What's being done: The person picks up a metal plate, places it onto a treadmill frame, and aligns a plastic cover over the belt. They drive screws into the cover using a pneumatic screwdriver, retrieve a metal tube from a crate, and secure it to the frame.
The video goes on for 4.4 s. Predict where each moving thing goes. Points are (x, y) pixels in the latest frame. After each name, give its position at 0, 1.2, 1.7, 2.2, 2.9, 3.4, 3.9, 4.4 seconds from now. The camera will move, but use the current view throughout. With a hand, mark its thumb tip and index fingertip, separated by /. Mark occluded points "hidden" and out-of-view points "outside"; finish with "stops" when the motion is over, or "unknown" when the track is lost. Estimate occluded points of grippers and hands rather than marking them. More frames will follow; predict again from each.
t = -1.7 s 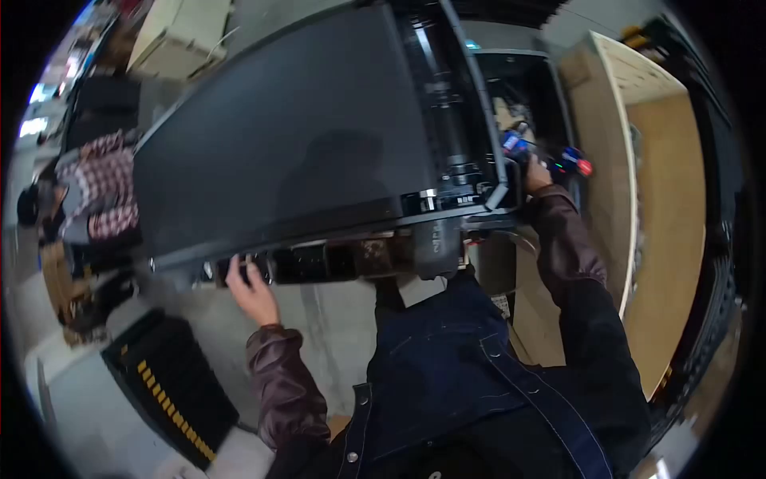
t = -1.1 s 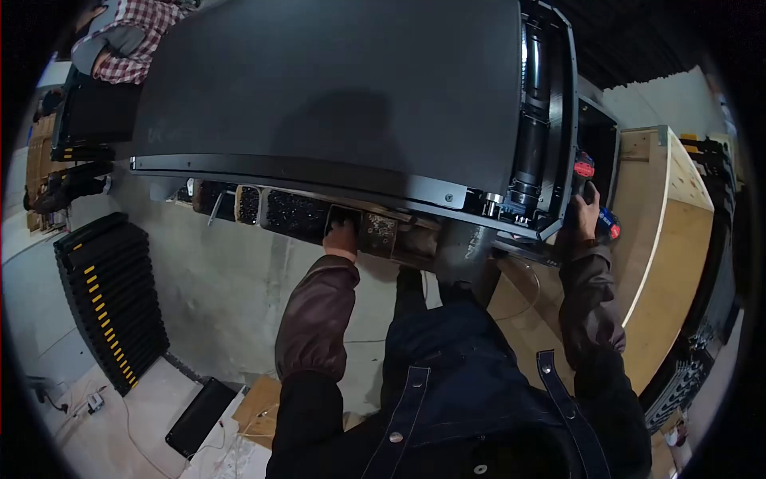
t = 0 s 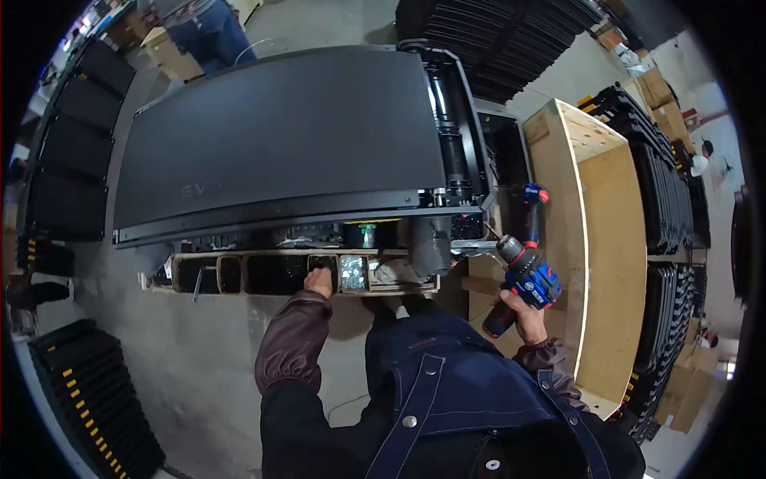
blue cordless drill: (527, 281) (474, 293) (489, 283) (549, 249) (582, 186) (583, 184) (579, 179) (568, 150)
left hand: (326, 280)/(326, 278) (327, 272)/(323, 271) (395, 271)/(399, 266) (492, 214)/(492, 213) (509, 141)/(504, 145) (499, 142)/(495, 138) (481, 99)/(474, 102) (475, 94)/(459, 77)
right hand: (503, 294)/(506, 270) (454, 319)/(456, 298) (475, 315)/(469, 283) (542, 266)/(538, 243) (578, 186)/(568, 178) (578, 181)/(568, 179) (579, 186)/(565, 174) (563, 157)/(553, 151)

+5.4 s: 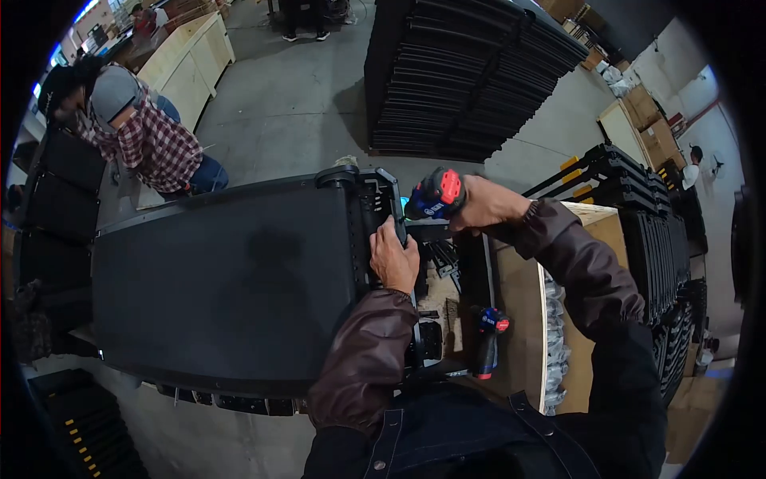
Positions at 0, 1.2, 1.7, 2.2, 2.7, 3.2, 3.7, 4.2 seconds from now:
blue cordless drill: (438, 196) (435, 308) hidden hidden hidden hidden hidden hidden
assembled black treadmill: (245, 287) (245, 287) (245, 287) (245, 287) (251, 279) (202, 278) hidden hidden
left hand: (409, 238)/(393, 217) (297, 340)/(271, 321) (295, 360)/(264, 333) (246, 368)/(227, 334) (192, 201)/(187, 198) (106, 194)/(113, 204) unknown
right hand: (457, 226)/(451, 213) (436, 323)/(448, 300) (450, 348)/(460, 335) (305, 392)/(289, 388) (227, 383)/(236, 361) (239, 385)/(242, 369) unknown

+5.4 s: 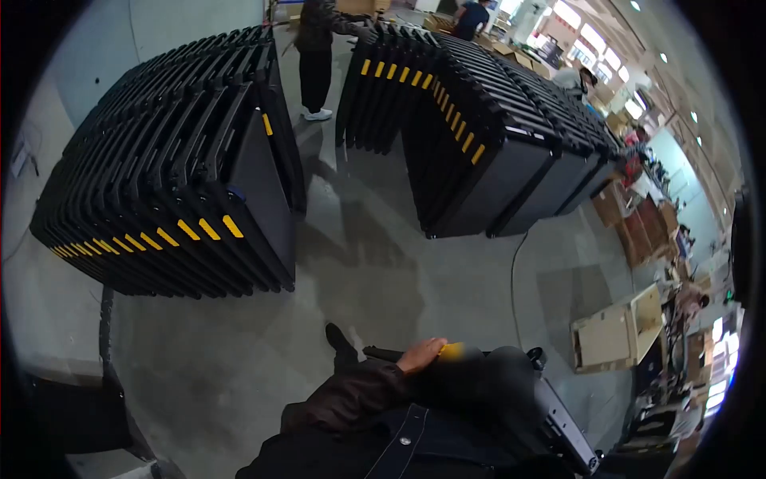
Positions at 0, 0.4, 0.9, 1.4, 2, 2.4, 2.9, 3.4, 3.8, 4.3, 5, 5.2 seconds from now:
assembled black treadmill: (491, 401) (381, 258) (323, 157) (282, 157) (283, 177) hidden hidden hidden hidden hidden hidden hidden
left hand: (439, 342)/(439, 348) (297, 266)/(306, 269) (287, 237)/(291, 234) (272, 244)/(273, 244) (401, 332)/(405, 332) (431, 391)/(430, 386) outside outside outside outside unknown

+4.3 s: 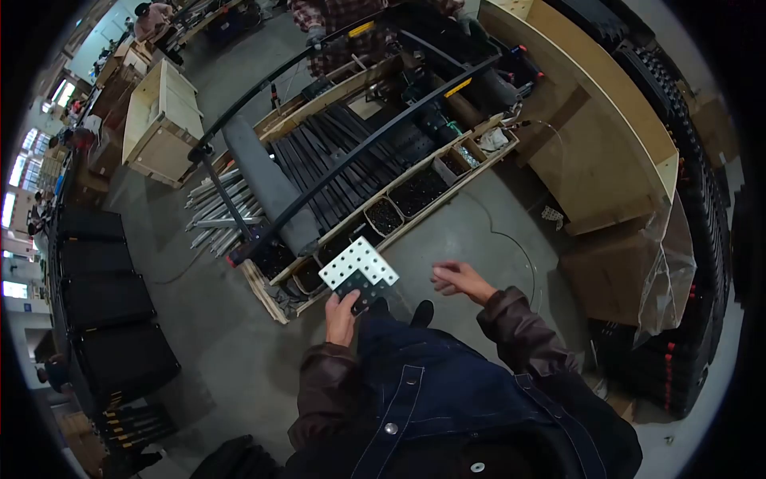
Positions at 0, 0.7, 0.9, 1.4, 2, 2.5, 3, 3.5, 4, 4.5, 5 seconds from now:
silver and black dotted plate: (358, 273) (414, 135) (404, 119) (423, 82) (445, 90) (453, 94) (435, 108) (396, 162) (360, 191) (323, 205) (292, 255)
left hand: (354, 289)/(355, 281) (409, 152)/(415, 153) (401, 138)/(408, 137) (423, 105)/(422, 106) (439, 108)/(436, 109) (450, 112)/(446, 112) (439, 129)/(438, 126) (397, 180)/(398, 180) (371, 210)/(367, 209) (346, 223)/(343, 222) (321, 265)/(317, 264)
right hand: (440, 269)/(436, 271) (443, 148)/(444, 144) (432, 138)/(432, 130) (448, 102)/(448, 95) (481, 69)/(482, 71) (482, 77)/(482, 76) (442, 110)/(438, 105) (386, 128)/(387, 130) (342, 155)/(347, 156) (331, 184)/(326, 179) (299, 240)/(294, 238)

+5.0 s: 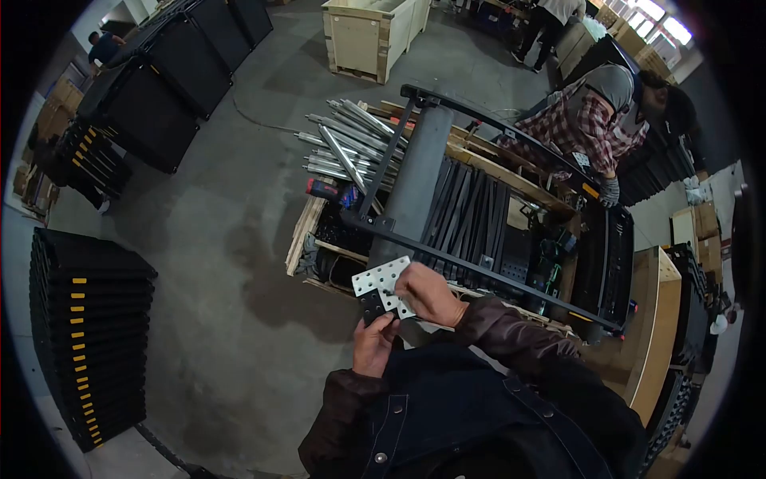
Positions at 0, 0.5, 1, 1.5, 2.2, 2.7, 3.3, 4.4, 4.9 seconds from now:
silver and black dotted plate: (384, 290) (334, 323) (347, 268) (338, 273) stops
black metal tube: hidden hidden hidden hidden (483, 236) (502, 329) (563, 318) (598, 258) (572, 284)
left hand: (389, 316)/(385, 307) (335, 339)/(331, 332) (340, 285)/(337, 279) (345, 323)/(338, 320) (374, 406)/(371, 406) (445, 271)/(444, 271) (445, 242)/(446, 247) (486, 267)/(480, 282) unknown
right hand: (403, 288)/(403, 284) (389, 215)/(393, 223) (390, 224)/(399, 203) (457, 288)/(457, 285) (473, 251)/(477, 252) (512, 364)/(508, 370) (574, 365)/(577, 360) (597, 314)/(598, 312) (560, 349)/(560, 350)

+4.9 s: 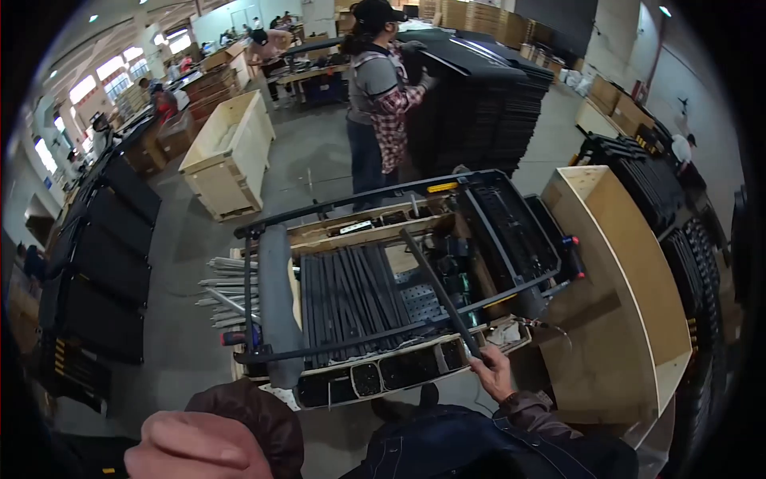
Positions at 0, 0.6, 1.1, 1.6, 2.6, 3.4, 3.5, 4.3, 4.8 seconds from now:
black metal tube: (443, 297) (465, 317) (504, 335) (526, 319) (444, 251) (426, 259) (430, 261) (455, 264) hidden
treadmill deck with black belt: hidden hidden (509, 102) (509, 102) (382, 245) (386, 250) (386, 250) (419, 228) (410, 256)
left hand: outside outside (397, 346)/(397, 347) (405, 324)/(407, 330) (403, 303)/(403, 314) (396, 306)/(396, 310) (371, 289)/(374, 286) (307, 268)/(314, 272) (336, 312)/(337, 324)
right hand: (472, 361)/(477, 360) (492, 375)/(489, 383) (520, 384)/(514, 393) (538, 380)/(531, 385) (452, 269)/(448, 258) (433, 273)/(429, 277) (433, 273)/(427, 282) (543, 212)/(527, 217) (522, 257)/(525, 270)

